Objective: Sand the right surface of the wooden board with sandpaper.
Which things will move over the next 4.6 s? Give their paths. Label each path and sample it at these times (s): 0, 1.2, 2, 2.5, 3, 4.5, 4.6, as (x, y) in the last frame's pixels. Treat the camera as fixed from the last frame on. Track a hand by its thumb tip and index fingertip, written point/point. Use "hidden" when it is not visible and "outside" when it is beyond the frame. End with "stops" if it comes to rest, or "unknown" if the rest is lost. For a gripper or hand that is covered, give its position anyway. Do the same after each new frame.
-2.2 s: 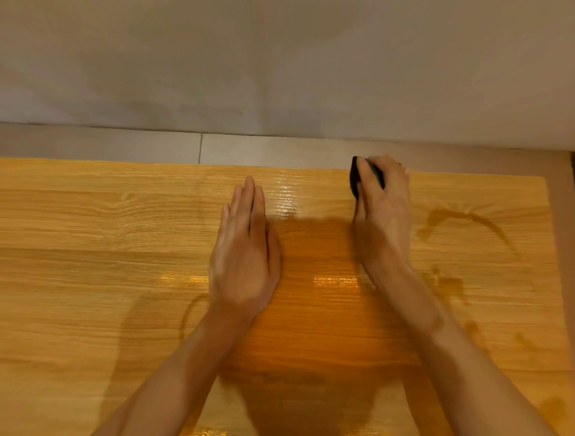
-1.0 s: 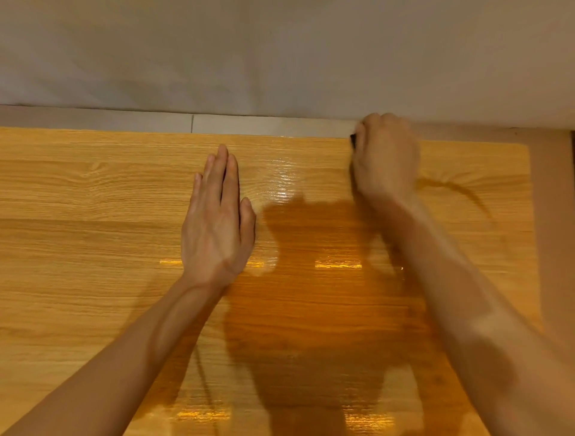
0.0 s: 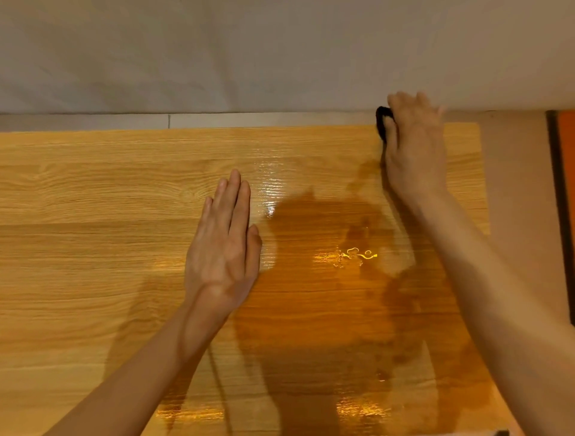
black sandpaper pad: (390, 123) (322, 163) (347, 214) (354, 244) (353, 272) (330, 357) (286, 368)
left hand: (250, 221)/(238, 178) (252, 224)/(238, 179) (253, 220)/(237, 177) (249, 219)/(237, 179) (249, 220)/(239, 179) (240, 337)/(231, 290) (241, 339)/(232, 290)
right hand: (394, 115)/(394, 96) (316, 176)/(316, 146) (341, 229)/(346, 198) (347, 264)/(357, 231) (351, 295)/(355, 260) (299, 369)/(324, 336) (266, 387)/(274, 351)

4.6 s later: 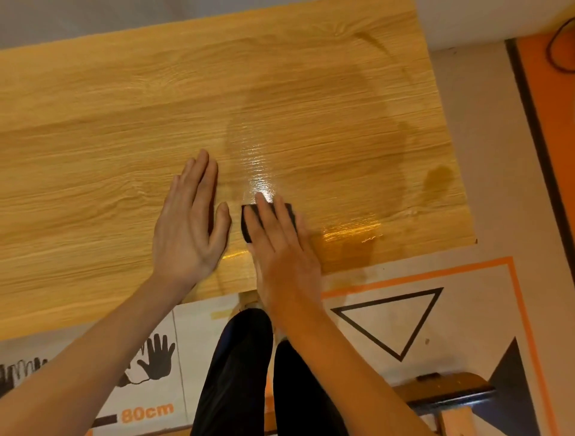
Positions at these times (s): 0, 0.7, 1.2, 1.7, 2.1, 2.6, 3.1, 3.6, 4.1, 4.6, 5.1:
black sandpaper pad: (268, 221) (373, 210) (358, 228) (388, 239) (386, 247) (413, 247) (415, 237) (398, 229) (414, 204) (435, 178) (413, 183)
left hand: (222, 198)/(208, 159) (226, 203)/(217, 164) (249, 227)/(259, 192) (246, 228)/(259, 192) (246, 230)/(259, 192) (249, 231)/(262, 193) (308, 202)/(312, 160) (308, 202)/(308, 161) (308, 203)/(310, 162) (305, 198)/(301, 159) (304, 197)/(301, 159)
right hand: (253, 245)/(252, 201) (370, 224)/(379, 193) (351, 240)/(369, 217) (381, 249)/(423, 251) (378, 252)/(422, 256) (403, 251)/(449, 255) (405, 252)/(448, 227) (404, 243)/(415, 206) (405, 222)/(421, 186) (434, 190)/(441, 159) (412, 197)/(411, 165)

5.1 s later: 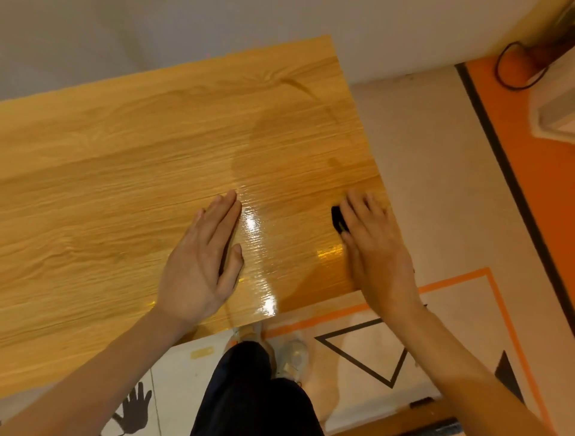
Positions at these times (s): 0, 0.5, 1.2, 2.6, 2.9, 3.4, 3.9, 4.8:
black sandpaper pad: (348, 218) (316, 212) (297, 158) (281, 121) (340, 94) (332, 72) (310, 52) (324, 34)
left hand: (238, 241)/(235, 203) (238, 241)/(237, 202) (240, 244)/(234, 203) (228, 129)/(210, 98) (228, 131)/(210, 99) (230, 132)/(210, 98) (228, 135)/(210, 100) (245, 129)/(230, 94)
right hand: (347, 232)/(345, 200) (315, 231)/(299, 201) (289, 170)/(293, 140) (274, 141)/(266, 109) (344, 111)/(339, 82) (336, 84)/(333, 57) (312, 67)/(303, 32) (327, 34)/(330, 20)

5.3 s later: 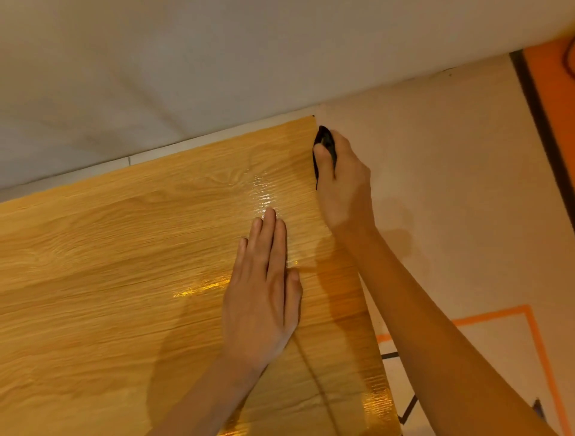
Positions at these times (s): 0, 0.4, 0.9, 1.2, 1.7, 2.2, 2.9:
black sandpaper pad: (324, 151) (336, 201) (327, 163) (379, 355) (395, 403) outside (336, 413)
left hand: (291, 265)/(275, 220) (287, 263)/(275, 220) (289, 265)/(273, 221) (286, 269)/(269, 223) (254, 424)/(242, 368) (253, 425)/(243, 370) (267, 431)/(250, 377)
right hand: (320, 142)/(316, 136) (334, 191)/(328, 186) (329, 159)/(326, 167) (379, 351)/(369, 320) (393, 398)/(386, 363) outside outside/(337, 385)

